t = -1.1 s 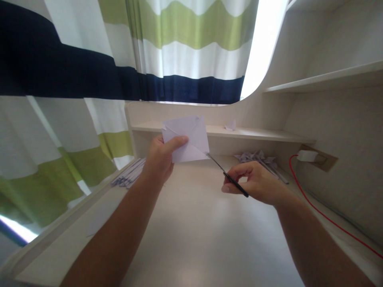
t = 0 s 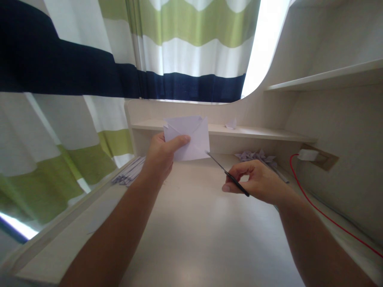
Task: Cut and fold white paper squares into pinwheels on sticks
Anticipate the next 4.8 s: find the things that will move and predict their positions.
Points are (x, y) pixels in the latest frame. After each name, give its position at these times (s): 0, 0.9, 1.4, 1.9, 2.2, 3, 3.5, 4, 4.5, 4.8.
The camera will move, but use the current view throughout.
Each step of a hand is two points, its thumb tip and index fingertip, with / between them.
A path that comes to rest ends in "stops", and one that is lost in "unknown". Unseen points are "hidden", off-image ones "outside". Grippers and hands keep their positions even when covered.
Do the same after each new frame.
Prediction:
white paper square with diagonal cuts: (187, 139) (187, 138) (187, 138) (185, 137) (186, 138) (186, 138) (186, 139) (187, 141) (207, 145) (217, 155)
black-handled scissors: (227, 173) (227, 173) (227, 172) (229, 172) (229, 172) (230, 171) (231, 172) (232, 170) (246, 147) (250, 148)
left hand: (192, 136)/(191, 132) (191, 135)/(189, 131) (191, 135)/(190, 131) (190, 135)/(188, 130) (191, 136)/(188, 131) (191, 137)/(187, 131) (191, 140)/(187, 133) (191, 141)/(188, 135) (211, 146)/(207, 142) (208, 149)/(209, 149)
right hand: (222, 190)/(229, 189) (222, 189)/(230, 189) (222, 188)/(231, 189) (222, 188)/(233, 188) (222, 187)/(235, 189) (224, 187)/(239, 188) (224, 185)/(239, 187) (227, 186)/(240, 187) (226, 160)/(229, 163) (231, 161)/(235, 164)

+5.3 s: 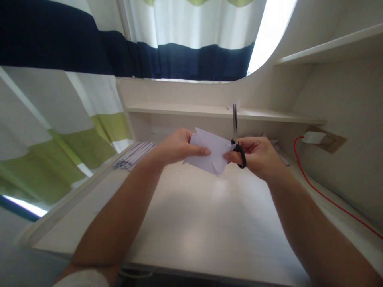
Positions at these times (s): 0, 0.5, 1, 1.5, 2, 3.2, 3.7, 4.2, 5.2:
white paper square with diagonal cuts: (210, 151) (184, 122) stops
black-handled scissors: (236, 140) (222, 156) (222, 157) (222, 157) (224, 157) stops
left hand: (213, 153)/(211, 151) (189, 117)/(187, 117) (190, 119)/(186, 117) (189, 119)/(186, 117) (190, 119)/(186, 117) (191, 118)/(186, 116) (190, 119)/(185, 116) (191, 122)/(188, 115) (193, 124)/(189, 115)
right hand: (221, 158)/(227, 157) (217, 170)/(223, 170) (215, 173)/(226, 173) (215, 172)/(227, 173) (216, 172)/(230, 173) (218, 171)/(231, 173) stops

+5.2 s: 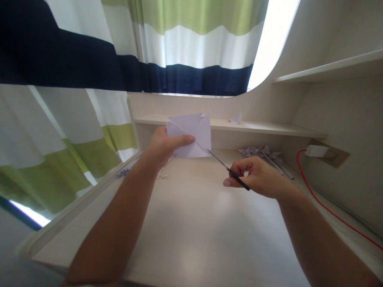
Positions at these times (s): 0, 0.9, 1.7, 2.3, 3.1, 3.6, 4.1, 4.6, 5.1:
white paper square with diagonal cuts: (190, 136) (190, 139) (190, 125) (192, 125) stops
left hand: (198, 138)/(194, 129) (194, 138)/(191, 133) (194, 123)/(188, 123) (194, 123)/(191, 125) (196, 124)/(193, 126) stops
right hand: (222, 184)/(236, 185) (226, 183)/(244, 183) (218, 187)/(229, 185) (216, 181)/(229, 181) (217, 178)/(231, 180) (217, 178)/(233, 181) stops

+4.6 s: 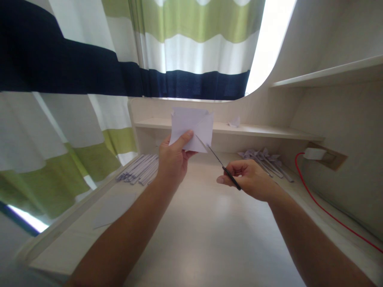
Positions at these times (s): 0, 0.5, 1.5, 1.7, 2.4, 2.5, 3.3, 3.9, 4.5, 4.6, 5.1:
white paper square with diagonal cuts: (192, 130) (193, 131) (194, 131) (197, 134) (223, 167) (225, 172) (219, 167) (198, 193) (190, 204) (184, 209) (164, 218)
black-handled scissors: (223, 167) (224, 167) (230, 163) (234, 156) (251, 151) (249, 152) (242, 152) (223, 195) (219, 201) (214, 202) (216, 202)
left hand: (195, 129)/(192, 130) (197, 128)/(193, 132) (195, 129)/(193, 130) (198, 131)/(196, 132) (219, 157)/(217, 159) (222, 168)/(219, 166) (217, 160)/(216, 159) (196, 184)/(193, 188) (190, 193)/(186, 194) (185, 195)/(182, 196) (167, 206)/(161, 205)
right hand: (217, 181)/(232, 184) (217, 181)/(234, 183) (221, 175)/(237, 180) (223, 166)/(229, 172) (239, 164)/(244, 170) (237, 165)/(242, 169) (232, 162)/(238, 171) (221, 202)/(231, 209) (228, 205)/(230, 203) (224, 206)/(225, 204) (171, 172)/(173, 169)

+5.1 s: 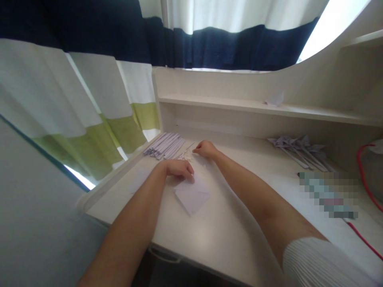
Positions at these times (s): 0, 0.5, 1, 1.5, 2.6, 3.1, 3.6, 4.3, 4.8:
white paper square with diagonal cuts: (191, 195) (197, 189) (240, 178) (280, 192) (247, 179) (267, 204) (265, 207) (258, 203) (260, 201)
black-handled scissors: (255, 189) (272, 193) (309, 200) stops
wooden toothpick: hidden hidden (266, 148) (317, 157) (270, 153) (294, 166) (294, 170) (284, 171) (284, 171)
left hand: (194, 184)/(187, 182) (197, 180)/(192, 180) (244, 169)/(234, 176) (290, 163)/(276, 177) (267, 160)/(249, 170) (292, 178)/(268, 191) (290, 182)/(265, 192) (278, 180)/(260, 188) (279, 181)/(257, 186)
right hand: (194, 152)/(196, 150) (194, 151)/(196, 148) (272, 151)/(270, 149) (333, 156)/(328, 157) (282, 155)/(274, 155) (309, 168)/(304, 167) (310, 171)/(306, 175) (298, 174)/(291, 178) (291, 172)/(291, 170)

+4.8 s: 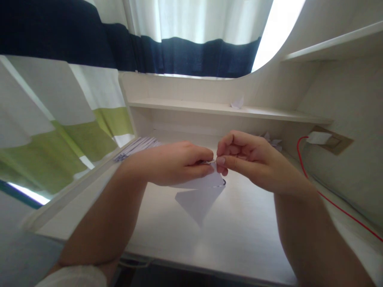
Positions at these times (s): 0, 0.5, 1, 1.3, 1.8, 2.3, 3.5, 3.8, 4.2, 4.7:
white paper square with diagonal cuts: (200, 189) (203, 171) (191, 174) (192, 175) (195, 169) (209, 142) (205, 148) (208, 149) (213, 156) (214, 160)
wooden toothpick: (215, 161) (219, 154) (218, 154) (216, 157) (213, 153) (229, 125) (217, 130) (221, 133) (227, 132) (225, 134)
left hand: (214, 170)/(200, 177) (211, 158)/(207, 159) (209, 154)/(210, 158) (210, 154)/(213, 158) (212, 147)/(207, 137) (199, 132)/(195, 130) (210, 126)/(204, 134) (211, 130)/(210, 134) (218, 133)/(213, 141) (216, 135)/(218, 141)
right hand: (219, 161)/(220, 160) (226, 152)/(230, 148) (223, 156)/(224, 152) (219, 156)/(218, 156) (221, 154)/(223, 153) (236, 128)/(237, 128) (224, 135)/(227, 136) (228, 136)/(231, 136) (237, 136)/(240, 135) (233, 137)/(237, 136)

